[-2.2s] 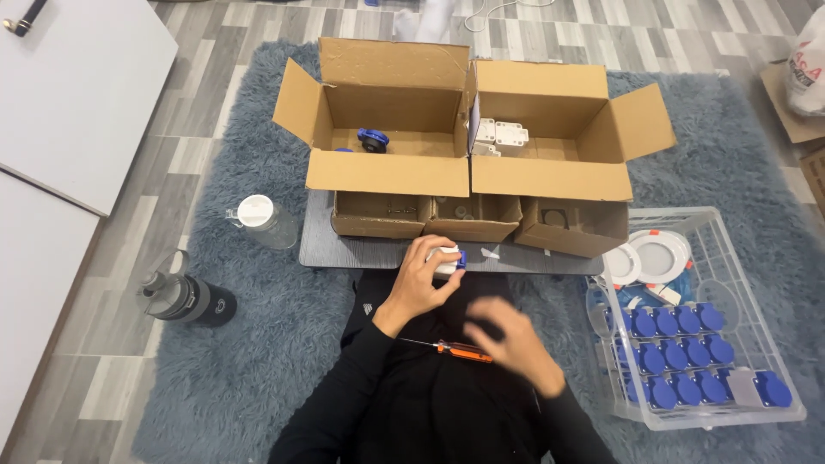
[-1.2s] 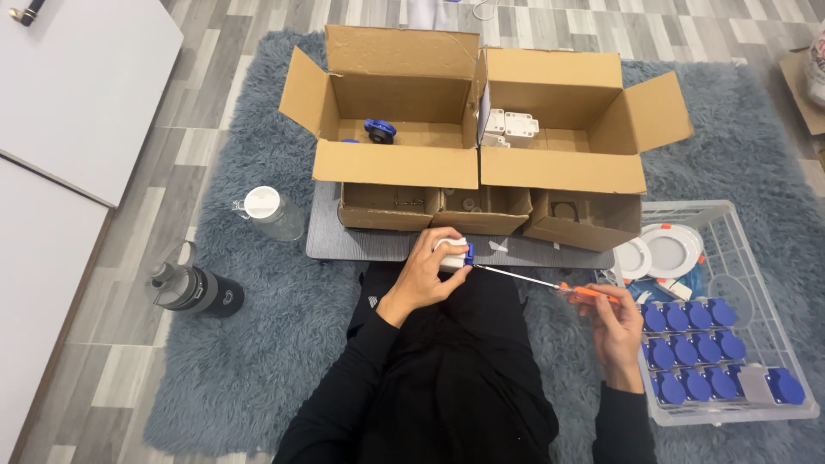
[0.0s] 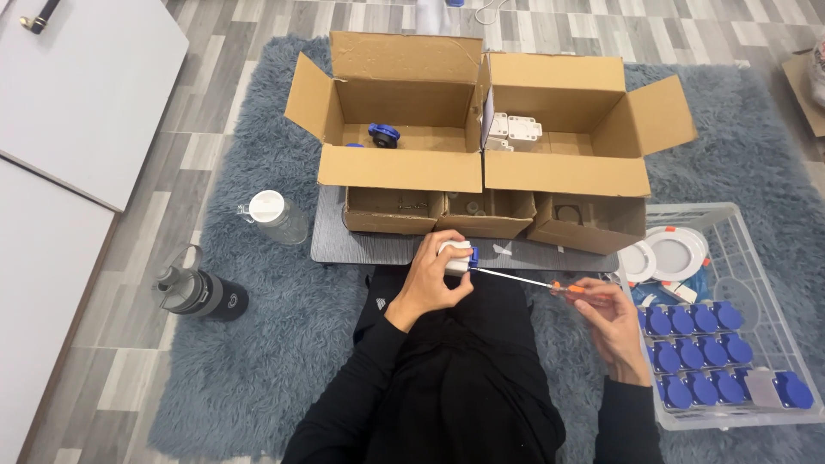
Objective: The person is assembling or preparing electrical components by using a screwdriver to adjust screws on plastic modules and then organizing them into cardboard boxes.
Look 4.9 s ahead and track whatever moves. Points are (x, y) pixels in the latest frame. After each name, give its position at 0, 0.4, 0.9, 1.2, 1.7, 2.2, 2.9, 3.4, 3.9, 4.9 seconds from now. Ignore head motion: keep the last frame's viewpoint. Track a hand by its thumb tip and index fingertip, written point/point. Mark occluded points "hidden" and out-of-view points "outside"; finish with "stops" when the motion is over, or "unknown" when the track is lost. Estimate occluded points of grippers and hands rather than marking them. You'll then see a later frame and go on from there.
right hand: (579, 301)/(586, 292) (583, 288)/(581, 275) (579, 283)/(574, 273) (576, 292)/(583, 273) (578, 291)/(584, 271) (577, 285)/(581, 268) (581, 291)/(586, 271) (584, 287)/(585, 270) (582, 284)/(582, 269) (591, 266)/(571, 266)

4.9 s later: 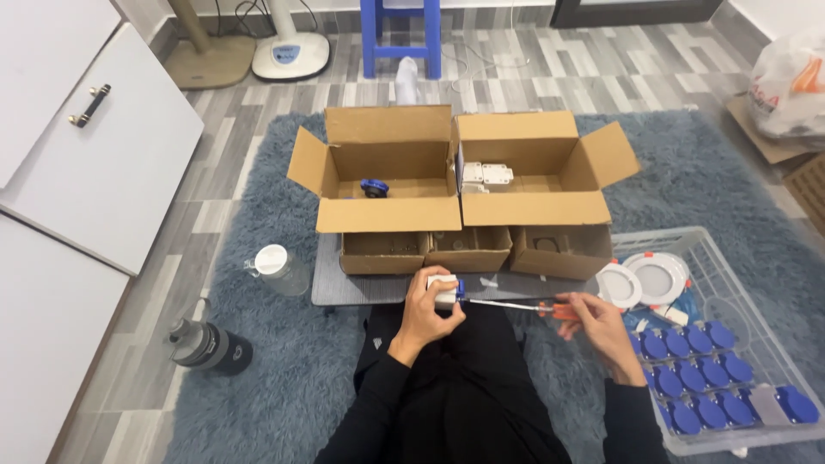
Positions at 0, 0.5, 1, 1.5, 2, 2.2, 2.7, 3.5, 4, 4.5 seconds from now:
orange-handled screwdriver: (535, 308) (532, 305) (535, 306) (539, 310) (548, 310) (551, 306) (552, 304) (545, 302) (538, 307) (538, 309)
left hand: (459, 304)/(455, 287) (459, 303)/(456, 286) (457, 303)/(454, 287) (460, 302)/(457, 286) (465, 297)/(468, 284) (457, 288)/(462, 283) (428, 272)/(426, 264) (453, 312)/(460, 284) (450, 311)/(462, 288) (461, 306)/(461, 292)
right hand: (576, 294)/(558, 296) (566, 297)/(553, 293) (566, 311)/(567, 297) (572, 311)/(568, 304) (585, 316)/(582, 306) (587, 314)/(584, 304) (583, 319)/(585, 300) (592, 305)/(587, 299) (584, 307)/(578, 303) (582, 305)/(576, 302)

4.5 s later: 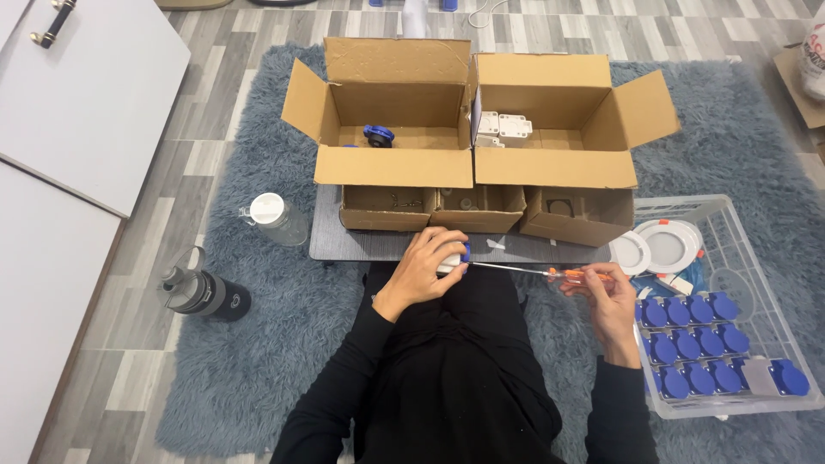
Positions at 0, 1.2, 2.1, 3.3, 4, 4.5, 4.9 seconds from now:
right hand: (591, 271)/(585, 268) (574, 275)/(572, 267) (571, 284)/(574, 264) (572, 285)/(573, 267) (585, 271)/(571, 270) (582, 271)/(568, 270) (584, 282)/(581, 274)

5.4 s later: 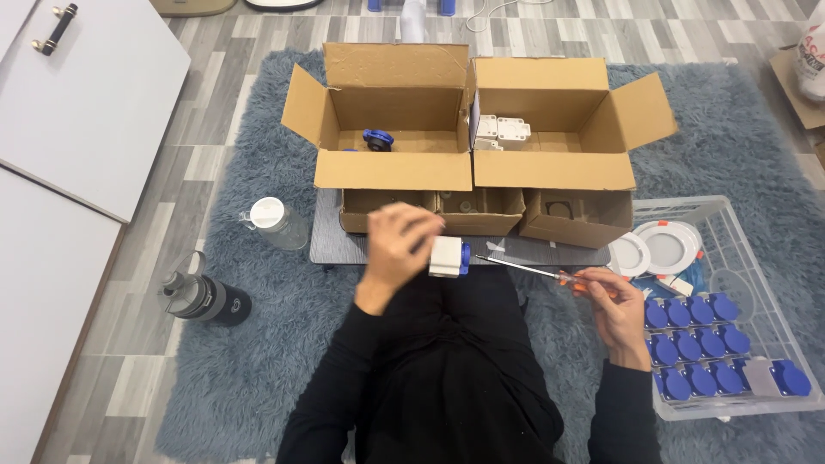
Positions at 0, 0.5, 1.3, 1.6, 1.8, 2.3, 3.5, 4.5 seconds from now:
orange-handled screwdriver: (553, 275) (557, 279) (544, 282) (547, 284) (548, 282) (556, 269) (546, 276) (532, 271)
left hand: (435, 229)/(441, 224) (422, 302)/(416, 286) (422, 272)/(394, 259) (422, 279)/(393, 262) (422, 283)/(393, 264) (438, 316)/(436, 293) (461, 271)/(456, 256) (456, 267)/(459, 258)
right hand: (592, 282)/(587, 272) (596, 286)/(590, 276) (584, 287)/(576, 279) (586, 289)/(578, 280) (587, 288)/(580, 278) (597, 288)/(594, 271) (600, 278)/(594, 270) (579, 269)/(570, 265)

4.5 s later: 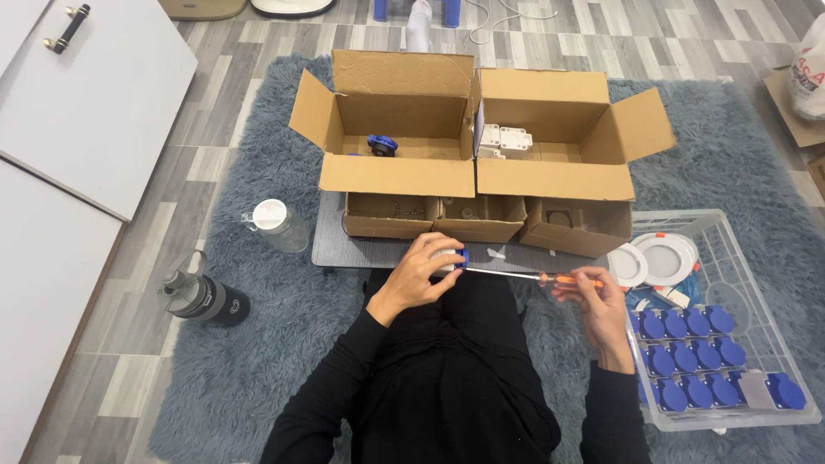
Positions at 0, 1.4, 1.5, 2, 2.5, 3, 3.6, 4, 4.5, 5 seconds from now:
orange-handled screwdriver: (535, 277) (532, 286) (532, 283) (532, 284) (534, 284) (543, 282) (551, 284) (548, 282) (553, 286) (542, 287)
left hand: (461, 270)/(463, 262) (458, 272)/(464, 263) (456, 272)/(464, 262) (454, 274)/(464, 263) (454, 273)/(463, 262) (464, 266)/(465, 257) (419, 222)/(421, 221) (444, 247)/(436, 241) (459, 270)/(462, 236) (459, 280)/(465, 260)
right hand: (582, 276)/(573, 271) (568, 280)/(560, 273) (566, 283)/(564, 269) (570, 276)/(566, 265) (568, 279)/(562, 274) (581, 283)/(575, 277) (590, 289)/(580, 283) (589, 298)/(581, 284) (606, 292)/(595, 282) (597, 290)/(588, 283)

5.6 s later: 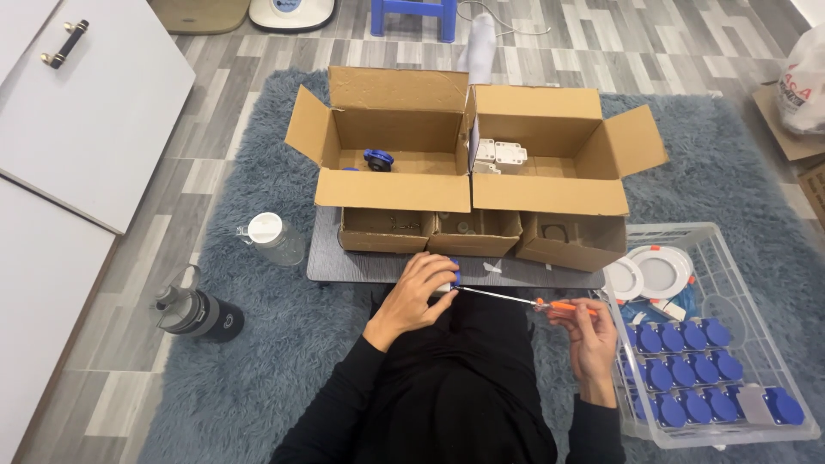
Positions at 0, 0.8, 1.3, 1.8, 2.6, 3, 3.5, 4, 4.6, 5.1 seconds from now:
orange-handled screwdriver: (531, 302) (531, 300) (530, 300) (528, 305) (529, 299) (528, 303) (529, 304) (528, 304) (538, 307) (494, 331)
left hand: (457, 291)/(455, 280) (458, 291)/(459, 281) (459, 291)/(459, 282) (457, 291)/(460, 283) (455, 290)/(459, 282) (454, 292)/(459, 283) (452, 294)/(460, 283) (452, 294)/(460, 283) (460, 283)/(466, 277) (404, 231)/(403, 233)
right hand: (585, 306)/(577, 299) (582, 300)/(573, 296) (569, 302)/(566, 294) (563, 303)/(561, 290) (562, 310)/(565, 295) (565, 302)/(567, 286) (568, 296)/(561, 287) (567, 300)/(555, 297) (575, 308)/(567, 303) (529, 328)/(521, 323)

